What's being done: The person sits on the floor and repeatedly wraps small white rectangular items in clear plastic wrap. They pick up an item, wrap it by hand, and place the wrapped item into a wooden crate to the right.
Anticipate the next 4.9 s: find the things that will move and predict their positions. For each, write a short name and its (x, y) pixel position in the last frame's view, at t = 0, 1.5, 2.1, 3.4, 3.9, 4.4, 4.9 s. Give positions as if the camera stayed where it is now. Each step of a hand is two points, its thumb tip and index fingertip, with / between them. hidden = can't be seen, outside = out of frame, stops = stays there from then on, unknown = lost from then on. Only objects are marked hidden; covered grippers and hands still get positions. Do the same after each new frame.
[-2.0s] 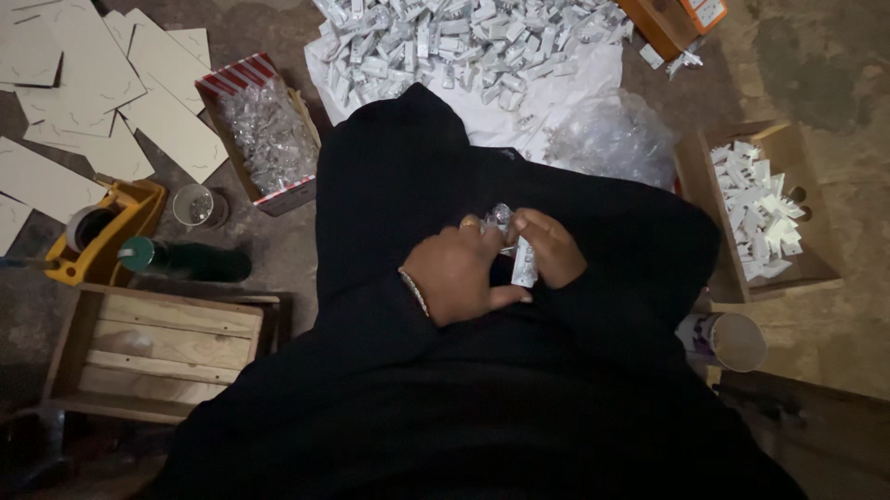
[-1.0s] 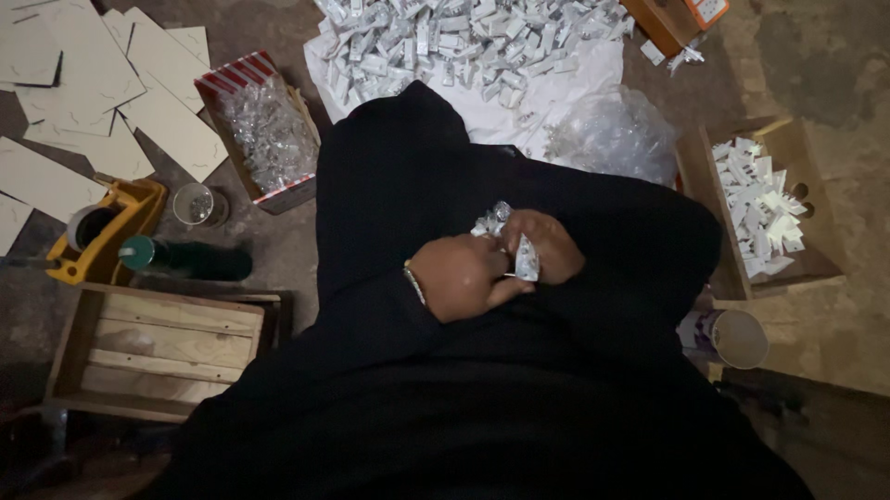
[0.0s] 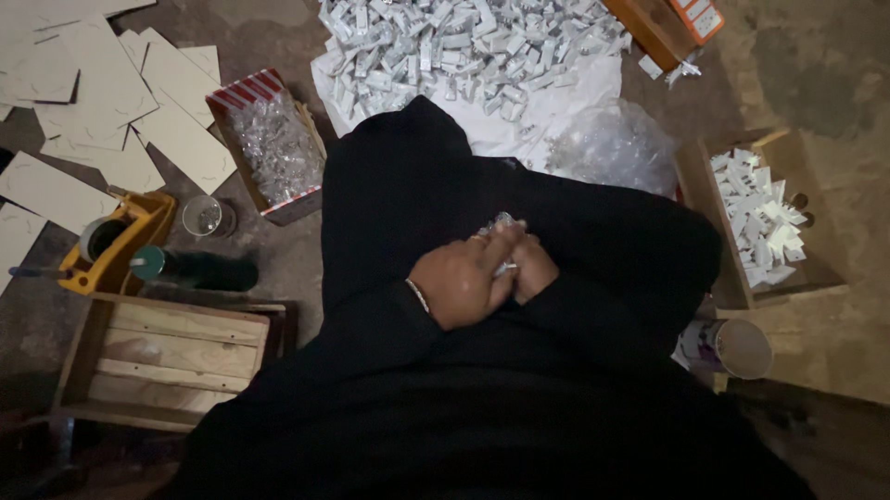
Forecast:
small white rectangular plastic piece: (506, 265) (501, 249) (524, 237) (504, 254) (506, 247) (516, 240) (539, 224)
small clear plastic wrapper: (506, 265) (486, 245) (456, 254) (449, 234) (458, 246) (467, 258) (476, 271)
left hand: (509, 269)/(521, 221) (483, 246)/(488, 247) (464, 229)/(456, 246) (454, 231)/(450, 224) (483, 293)/(486, 287) (475, 292)/(492, 272) (489, 284)/(490, 280)
right hand: (502, 225)/(486, 239) (493, 262)/(484, 241) (529, 225)/(512, 223) (503, 257)/(500, 242) (510, 246)/(505, 234) (527, 249)/(517, 227) (548, 230)/(546, 216)

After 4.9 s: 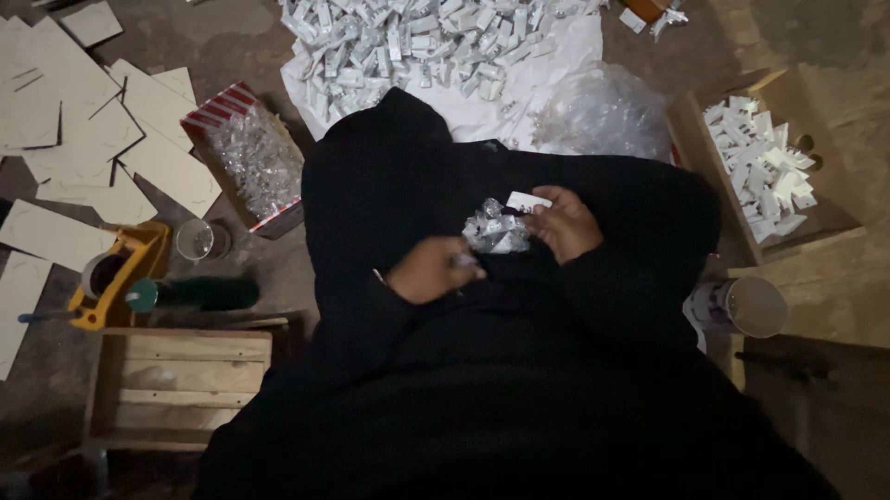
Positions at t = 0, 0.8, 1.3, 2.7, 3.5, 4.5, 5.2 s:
small white rectangular plastic piece: (528, 203) (531, 224) (772, 150) hidden hidden hidden hidden
clear plastic bag of wrappers: (604, 114) (604, 114) (604, 114) (604, 114) (596, 117) (610, 104) (636, 65)
small clear plastic wrapper: (463, 260) (489, 191) (471, 178) (475, 187) (474, 191) (468, 151) (470, 160)
left hand: (477, 272)/(479, 268) (496, 202)/(496, 199) (486, 185)/(487, 185) (486, 196)/(485, 197) (486, 198)/(484, 198) (479, 139)/(477, 149) (475, 154)/(475, 158)
right hand: (538, 208)/(535, 193) (545, 222)/(541, 208) (754, 138)/(768, 132) (543, 171)/(540, 174) (578, 136)/(569, 120) (595, 143)/(587, 129) (594, 111)/(588, 112)

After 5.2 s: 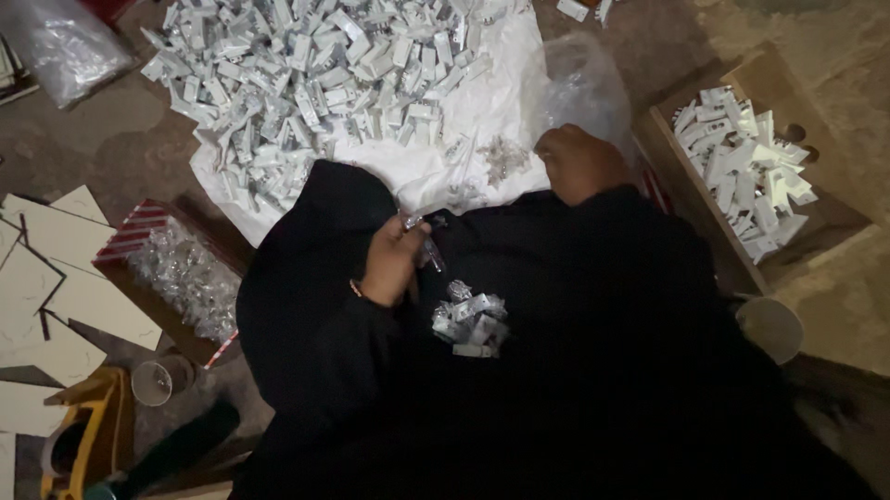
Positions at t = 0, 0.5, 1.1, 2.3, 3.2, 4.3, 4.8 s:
clear plastic bag of wrappers: (584, 97) (528, 149) (545, 152) (525, 143) (531, 140) (538, 138) (529, 144)
left hand: (426, 228)/(427, 232) (482, 177)/(480, 177) (535, 162)/(546, 150) (539, 162)/(564, 125) (527, 172)/(524, 162) (544, 166)/(537, 145) (548, 185)/(555, 168)
right hand: (547, 156)/(541, 155) (525, 235)/(514, 222) (523, 236)/(522, 233) (538, 212)/(541, 203) (537, 212)/(543, 198) (543, 210)/(550, 199) (543, 211)/(550, 196)

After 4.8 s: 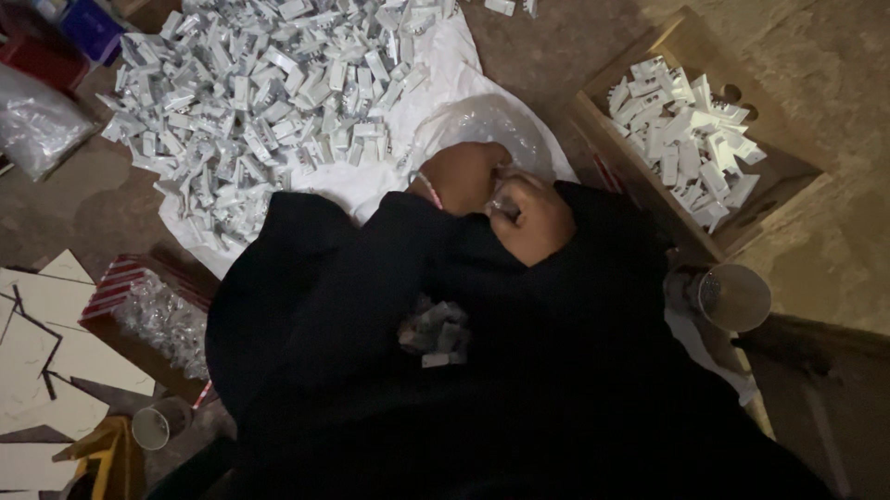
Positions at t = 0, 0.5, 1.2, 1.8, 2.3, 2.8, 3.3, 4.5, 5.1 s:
clear plastic bag of wrappers: (489, 143) (474, 146) (456, 138) (451, 148) (498, 151) (523, 163) (527, 165) (473, 190) (473, 190)
left hand: (498, 183)/(504, 164) (429, 164)/(416, 146) (436, 178)/(439, 175) (424, 166)/(425, 168) (455, 222)/(467, 198) (446, 209)/(453, 195) (339, 252)/(344, 239) (408, 335)/(405, 328) (425, 326)/(407, 305)
right hand: (496, 209)/(500, 194) (496, 209)/(501, 192) (462, 195)/(466, 182) (486, 188)/(468, 180) (525, 167)/(510, 133) (555, 168)/(547, 134) (555, 153)/(548, 113) (474, 247)/(490, 200) (442, 265)/(435, 247)

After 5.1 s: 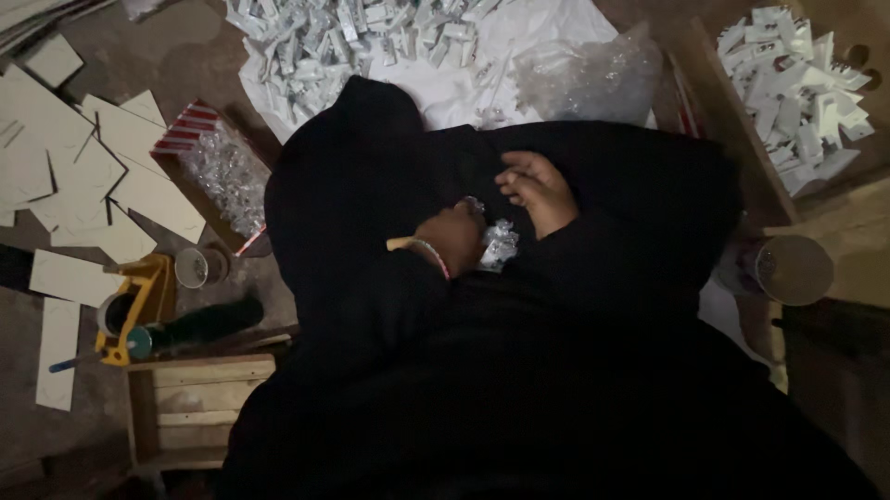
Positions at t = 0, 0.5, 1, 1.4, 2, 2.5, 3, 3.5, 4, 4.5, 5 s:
small white rectangular plastic piece: hidden (483, 211) (503, 207) (499, 208) (489, 208) (499, 206) (498, 198) (500, 213) (484, 205) (484, 216) (484, 226)
thin tool with wooden handle: (399, 244) (427, 243) (461, 240) (483, 217) (472, 195) (476, 203) (397, 248) (485, 226) (395, 254) hidden hidden
left hand: (479, 238)/(464, 215) (479, 231)/(471, 211) (459, 265)/(453, 235) (487, 237)/(471, 223) (465, 212)/(462, 196) (504, 245)/(465, 219) (509, 231)/(473, 238) (509, 237)/(477, 238) (493, 220)/(475, 167) (470, 207)/(457, 166) (480, 212)/(490, 200)
right hand: (512, 178)/(507, 160) (476, 218)/(464, 203) (508, 174)/(486, 187) (504, 175)/(491, 183) (491, 186)/(474, 188) (500, 178)/(487, 185) (495, 180)/(489, 185) (499, 181)/(491, 195) (498, 181)/(483, 183) (488, 215)/(465, 195) (472, 239)/(461, 228)

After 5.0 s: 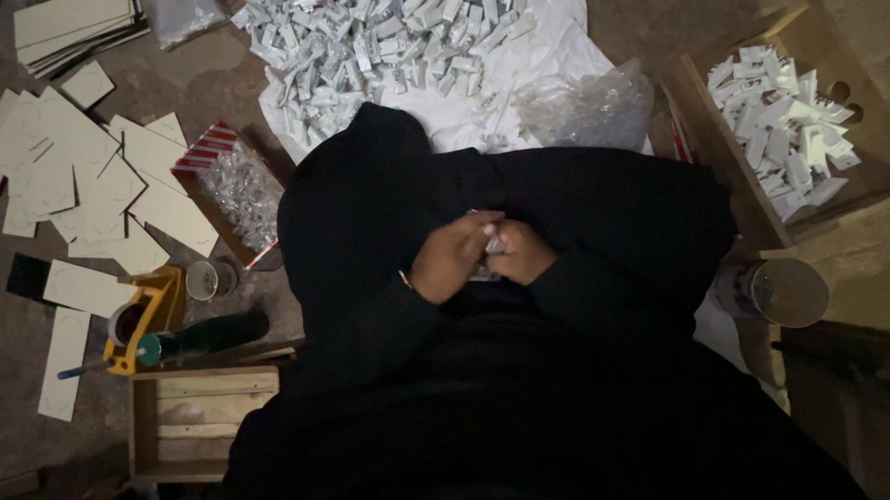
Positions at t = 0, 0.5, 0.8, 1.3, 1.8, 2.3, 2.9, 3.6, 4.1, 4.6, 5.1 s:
small white rectangular plastic piece: (494, 243) (490, 232) (488, 220) (496, 212) (488, 228) (485, 233) (480, 238) hidden hidden hidden (466, 216)
thin tool with wooden handle: hidden hidden hidden (468, 238) hidden hidden (450, 213) hidden hidden hidden (466, 202)
left hand: (490, 228)/(500, 217) (479, 233)/(484, 219) (466, 232)/(469, 219) (473, 257)/(476, 252) (476, 237)/(467, 225) (481, 241)/(477, 228) (471, 223)/(469, 234) (473, 226)/(470, 221) (458, 262)/(442, 255) (453, 268)/(447, 263) (469, 214)/(459, 208)
right hand: (481, 256)/(472, 245) (487, 254)/(468, 228) (489, 223)/(472, 219) (500, 208)/(484, 209) (479, 255)/(469, 220) (490, 254)/(467, 201) (483, 249)/(471, 240) (480, 236)/(471, 240) (528, 190)/(521, 198) (521, 211)/(505, 182) (484, 222)/(476, 218)

